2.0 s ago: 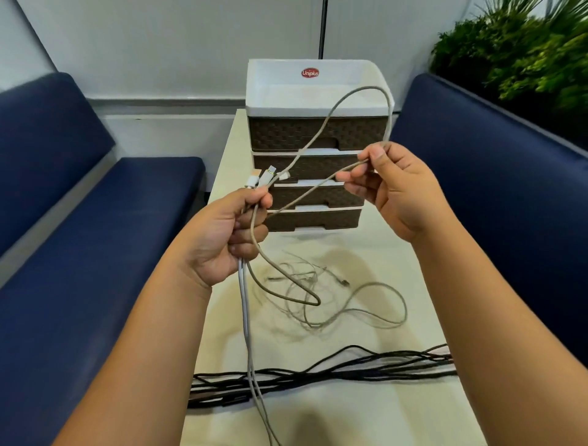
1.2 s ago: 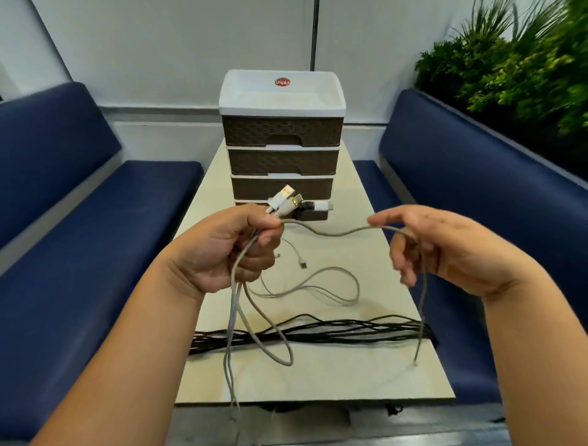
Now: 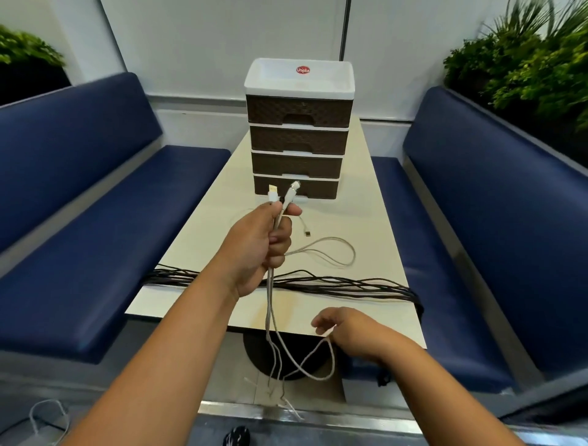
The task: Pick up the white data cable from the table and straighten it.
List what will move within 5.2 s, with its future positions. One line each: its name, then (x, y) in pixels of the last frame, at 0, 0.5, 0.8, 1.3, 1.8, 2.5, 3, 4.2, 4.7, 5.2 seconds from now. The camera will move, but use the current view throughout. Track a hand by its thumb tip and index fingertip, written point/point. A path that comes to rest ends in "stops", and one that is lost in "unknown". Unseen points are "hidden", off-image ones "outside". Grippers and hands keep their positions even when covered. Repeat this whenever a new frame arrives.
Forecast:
bunch of white data cables: (271, 285) (298, 299) (303, 304) (301, 286) (296, 267) (269, 247) (245, 221) (227, 229) (236, 222) (225, 232)
white data cable: (322, 248) (322, 248) (322, 248) (322, 248) (322, 248) (322, 248) (322, 248) (268, 227) (304, 245) (296, 258)
left hand: (276, 205)/(298, 215) (323, 228)/(341, 247) (325, 220)/(348, 249) (318, 208)/(332, 224) (312, 208)/(329, 226) (273, 171)/(294, 184) (255, 152)/(260, 174) (226, 152)/(246, 173) (233, 160)/(236, 169) (223, 165)/(234, 158)
right hand: (338, 332)/(313, 329) (345, 191)/(328, 201) (338, 193)/(321, 211) (330, 201)/(328, 211) (321, 181)/(317, 181) (285, 165)/(281, 166) (254, 199)/(237, 219) (242, 186)/(232, 189) (236, 234)/(228, 239) (276, 253)/(279, 250)

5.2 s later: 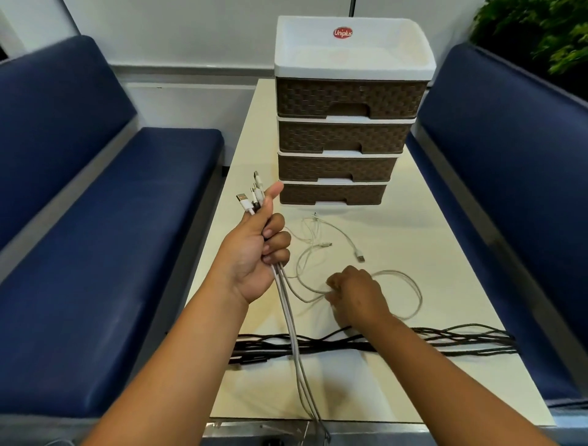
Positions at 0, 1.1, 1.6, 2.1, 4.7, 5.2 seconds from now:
bunch of white data cables: (286, 303) (322, 358) outside outside (325, 276) (355, 281)
white data cable: (345, 287) (413, 273) outside outside hidden hidden
white data cable: (331, 228) (331, 228) (331, 228) (331, 228) (471, 208) (377, 337)
left hand: (271, 200)/(283, 186) (310, 232)/(334, 227) (390, 265)/(413, 335) (524, 349)/outside (329, 150)/(350, 162) (366, 140)/(401, 162)
right hand: (329, 293)/(329, 285) (449, 275)/(442, 274) outside outside outside (376, 133)/(376, 124)

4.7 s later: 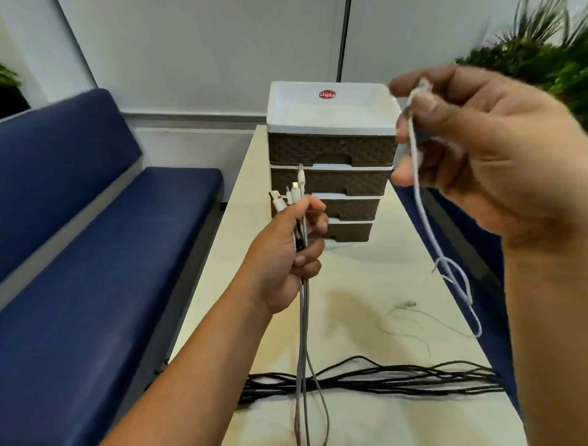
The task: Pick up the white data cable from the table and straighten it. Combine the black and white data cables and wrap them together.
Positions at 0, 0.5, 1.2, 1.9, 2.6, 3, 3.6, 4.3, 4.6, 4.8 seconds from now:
bunch of white data cables: (304, 313) (332, 317) (360, 375) outside outside outside outside outside outside outside
white data cable: (436, 248) (367, 378) (384, 394) outside hidden hidden hidden hidden hidden hidden
left hand: (307, 200)/(324, 211) (337, 194)/(369, 210) (354, 224)/(367, 265) (447, 345)/(490, 410) (511, 415)/outside (525, 410)/outside (425, 295)/(428, 373) (290, 339)/(280, 432) (130, 362)/outside (57, 369)/outside
right hand: (414, 98)/(392, 87) (344, 188)/(345, 180) (406, 359)/(417, 363) outside (581, 425)/(541, 418) (578, 445)/outside outside outside outside/(262, 422) (233, 428)/(213, 389)

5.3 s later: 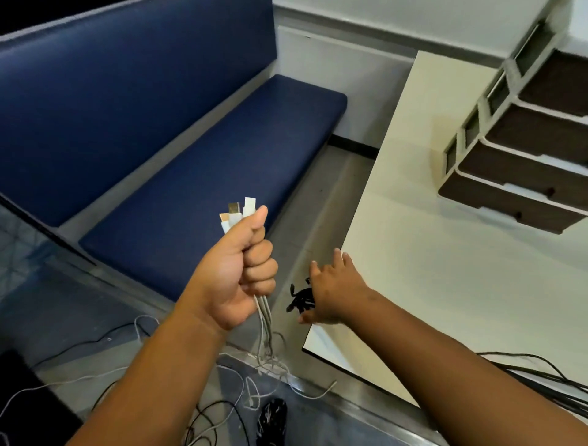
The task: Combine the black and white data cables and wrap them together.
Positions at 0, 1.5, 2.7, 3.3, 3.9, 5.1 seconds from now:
bunch of white data cables: (264, 313) outside outside outside hidden hidden
bundle of black data cables: (308, 300) (527, 347) (515, 338) (530, 285) (566, 341) outside
left hand: (264, 212)/(241, 248) outside outside unknown
right hand: (298, 312)/(314, 258) outside outside outside outside unknown

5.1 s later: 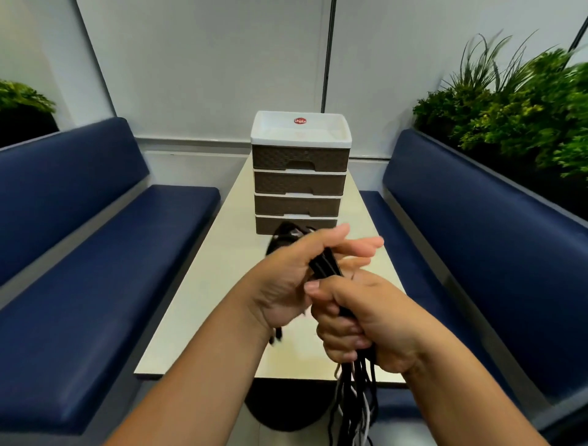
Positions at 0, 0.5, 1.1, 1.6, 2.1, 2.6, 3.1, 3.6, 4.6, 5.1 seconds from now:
bunch of white data cables: (364, 409) (323, 309) (332, 240) (328, 202) (294, 207) (289, 211) (307, 216) (316, 219) (310, 180) (367, 307)
bundle of black data cables: (335, 285) (336, 186) (322, 160) (325, 118) (287, 115) (276, 120) (304, 119) (298, 155) (307, 129) (291, 209)
left hand: (348, 221)/(374, 257) (346, 74)/(324, 101) (286, 48)/(275, 61) outside outside outside outside (257, 41)/(245, 44) (237, 46)/(228, 34) (195, 189)/(198, 180)
right hand: (307, 287)/(341, 306) (334, 244)/(335, 237) (325, 336)/(332, 319) (329, 192)/(336, 203) (303, 199)/(321, 190) (340, 272)/(344, 299) (323, 172)/(332, 154) (311, 291)/(324, 296) (304, 211)/(326, 236) (304, 216)/(313, 239)

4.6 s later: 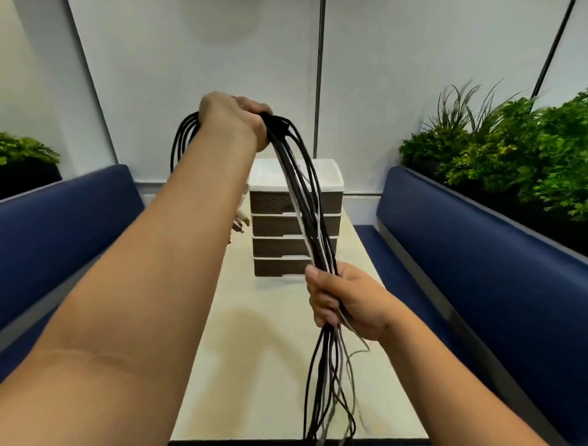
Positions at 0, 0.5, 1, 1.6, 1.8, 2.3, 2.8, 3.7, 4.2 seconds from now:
bunch of white data cables: (308, 235) (371, 360) (349, 291) (349, 270) (358, 271) (352, 282) (330, 273) (323, 226) (326, 211)
bundle of black data cables: (303, 189) (291, 261) (310, 214) (324, 206) (333, 206) (325, 217) (313, 220) (307, 194) (314, 193)
left hand: (238, 118)/(230, 110) (196, 241)/(200, 233) (188, 235)/(268, 233) (289, 255)/(316, 285) (278, 298)/(277, 309) (259, 204)/(312, 258) (322, 174)/(333, 190) (291, 103)/(278, 99) (285, 98)/(278, 94)
right hand: (303, 265)/(326, 289) (304, 273)/(314, 297) (300, 201)/(310, 219) (303, 177)/(309, 190) (311, 176)/(320, 190) (302, 189)/(309, 205) (302, 228)/(292, 237) (337, 268)/(340, 309) (326, 211)/(334, 216)

